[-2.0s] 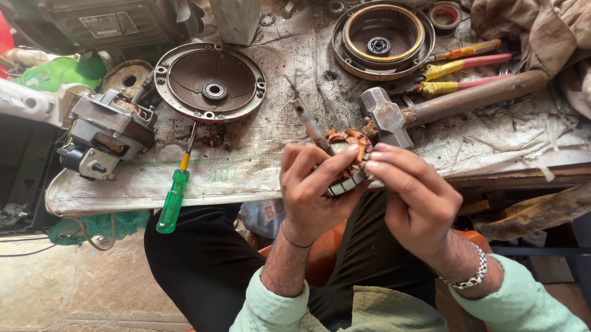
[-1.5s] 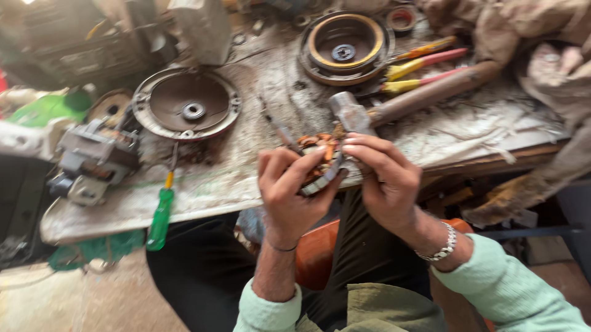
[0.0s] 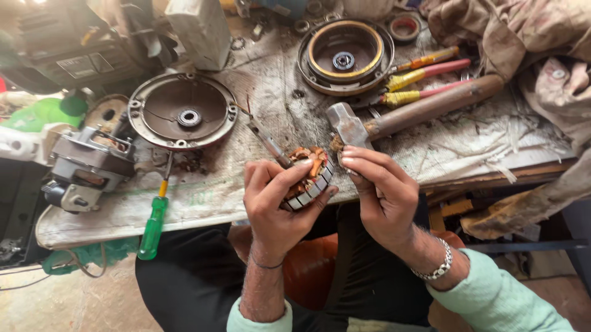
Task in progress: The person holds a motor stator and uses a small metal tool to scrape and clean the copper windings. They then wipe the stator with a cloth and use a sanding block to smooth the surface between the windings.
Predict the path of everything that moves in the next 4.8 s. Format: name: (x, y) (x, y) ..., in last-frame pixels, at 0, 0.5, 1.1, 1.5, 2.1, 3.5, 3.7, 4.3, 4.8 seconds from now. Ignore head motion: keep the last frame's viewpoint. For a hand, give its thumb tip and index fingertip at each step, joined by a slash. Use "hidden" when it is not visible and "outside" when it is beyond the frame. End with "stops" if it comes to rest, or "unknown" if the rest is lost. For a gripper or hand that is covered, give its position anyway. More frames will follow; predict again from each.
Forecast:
motor stator with copper windings and shaft: (307, 178) (307, 176) (306, 174) (305, 174) (303, 175) (305, 173) (304, 165) (311, 166) (306, 167)
folded dark brown sandpaper: (356, 177) (357, 175) (357, 172) (357, 171) (357, 171) (357, 167) (357, 168) (360, 168) (344, 157)
left hand: (332, 188)/(309, 163) (334, 188)/(310, 160) (336, 185)/(310, 160) (337, 185)/(311, 161) (332, 185)/(307, 160) (332, 182)/(306, 149) (329, 171)/(303, 140) (332, 178)/(310, 151) (335, 171)/(306, 144)
right hand: (351, 168)/(347, 158) (353, 170)/(349, 160) (352, 169)/(348, 159) (352, 169)/(348, 159) (353, 168)/(349, 160) (353, 167)/(349, 157) (353, 166)/(349, 156) (356, 167)/(352, 156) (347, 157)/(338, 145)

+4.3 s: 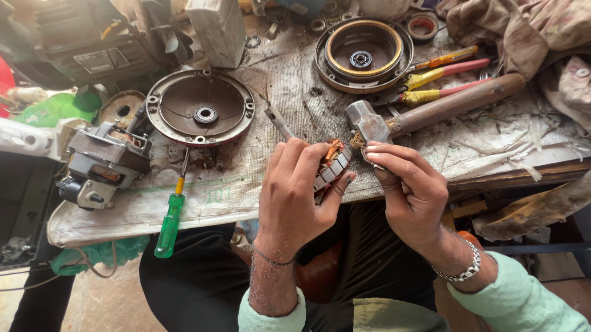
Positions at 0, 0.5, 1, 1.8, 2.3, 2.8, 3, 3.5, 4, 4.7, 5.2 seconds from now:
folded dark brown sandpaper: (379, 166) (367, 153) hidden hidden hidden hidden hidden hidden hidden hidden hidden
left hand: (351, 176)/(330, 148) (354, 170)/(325, 142) (347, 176)/(334, 138) (349, 175)/(337, 139) (351, 172)/(337, 142) (354, 173)/(339, 141) (353, 175)/(337, 142) (355, 174)/(340, 142) (351, 179)/(340, 142) (351, 178)/(339, 143) (347, 177)/(335, 141)
right hand: (374, 166)/(370, 154) (370, 154)/(362, 142) (364, 168)/(352, 159) (378, 178)/(351, 169) (377, 163)/(357, 154) (380, 163)/(358, 152) (378, 166)/(357, 156) (378, 162)/(358, 152) (386, 174)/(359, 164) (389, 173)/(362, 158) (376, 177)/(351, 172)

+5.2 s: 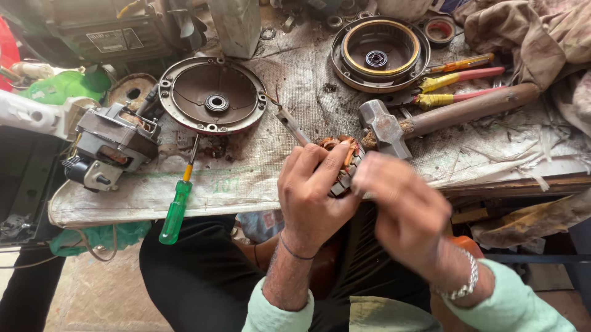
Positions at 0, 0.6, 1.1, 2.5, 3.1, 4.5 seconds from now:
right hand: (385, 178)/(361, 171) (391, 170)/(366, 155) (384, 171)/(364, 160) (377, 169)/(363, 158) (378, 188)/(357, 177) (389, 172)/(368, 165)

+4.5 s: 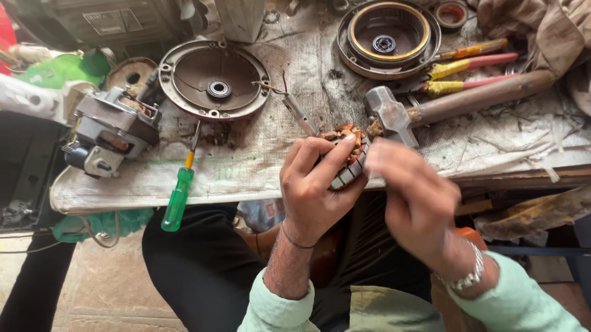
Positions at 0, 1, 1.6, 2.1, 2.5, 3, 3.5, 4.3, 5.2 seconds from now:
right hand: (394, 163)/(374, 154) (391, 161)/(369, 155) (390, 155)/(375, 142) (378, 177)/(359, 169) (382, 172)/(360, 160) (381, 171)/(360, 164) (381, 171)/(359, 165) (388, 160)/(368, 152) (382, 173)/(362, 168)

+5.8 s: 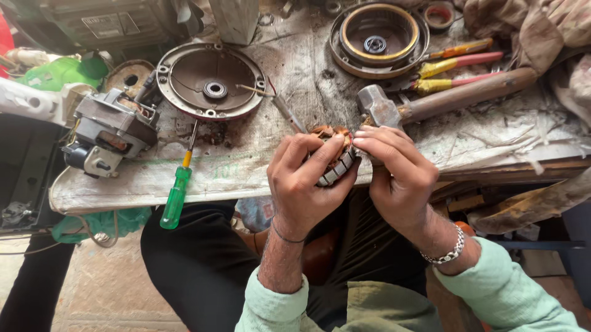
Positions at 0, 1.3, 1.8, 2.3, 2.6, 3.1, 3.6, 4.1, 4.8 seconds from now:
motor stator with copper windings and shaft: (332, 156) (327, 157) (330, 157) (332, 157) (333, 154) (334, 155) (327, 154) (300, 157) (306, 139)
folded dark brown sandpaper: (369, 157) hidden (366, 151) (363, 161) hidden hidden hidden (353, 181) (369, 163)
left hand: (349, 163)/(341, 136) (347, 165)/(334, 140) (351, 163)/(338, 139) (350, 163)/(339, 132) (352, 160)/(343, 130) (353, 164)/(345, 138) (355, 160)/(333, 133) (317, 183)/(294, 141) (334, 155)/(295, 105)
right hand: (378, 158)/(358, 141) (373, 153)/(359, 143) (373, 147)/(361, 132) (371, 157)/(357, 140) (374, 156)/(359, 142) (380, 156)/(362, 143) (373, 148)/(362, 137) (352, 176)/(347, 166) (363, 164)/(359, 151)

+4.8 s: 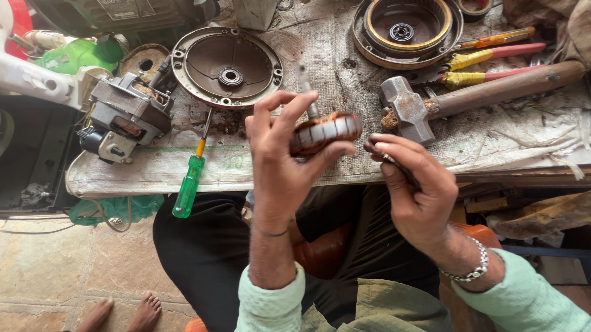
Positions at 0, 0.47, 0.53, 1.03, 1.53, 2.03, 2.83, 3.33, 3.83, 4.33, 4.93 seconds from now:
motor stator with copper windings and shaft: (323, 133) (329, 98) (328, 98) (325, 116) (327, 112) (336, 117) (337, 119) (339, 119) (346, 116) stops
folded dark brown sandpaper: (390, 160) (399, 151) (400, 150) (414, 140) (445, 99) (458, 134) stops
stained off-white cloth: hidden hidden hidden hidden hidden hidden (552, 212) (457, 125) (416, 114) (418, 110) (417, 105)
left hand: (352, 151)/(314, 96) (343, 99)/(325, 72) (340, 99)/(326, 77) (335, 101)/(335, 64) (363, 142)/(341, 68) (364, 121)/(351, 84) (355, 115)/(349, 85) (353, 109)/(349, 81) (363, 110)/(352, 75) (359, 112)/(352, 79) (358, 109)/(353, 80)
right hand: (382, 161)/(379, 147) (388, 151)/(384, 134) (390, 150)/(384, 133) (416, 135)/(403, 120) (429, 105)/(461, 66) (563, 114)/(580, 101) (539, 211)/(540, 180) (414, 149)/(417, 130) (366, 141)/(369, 131) (357, 139)/(362, 133) (357, 128)/(369, 138)

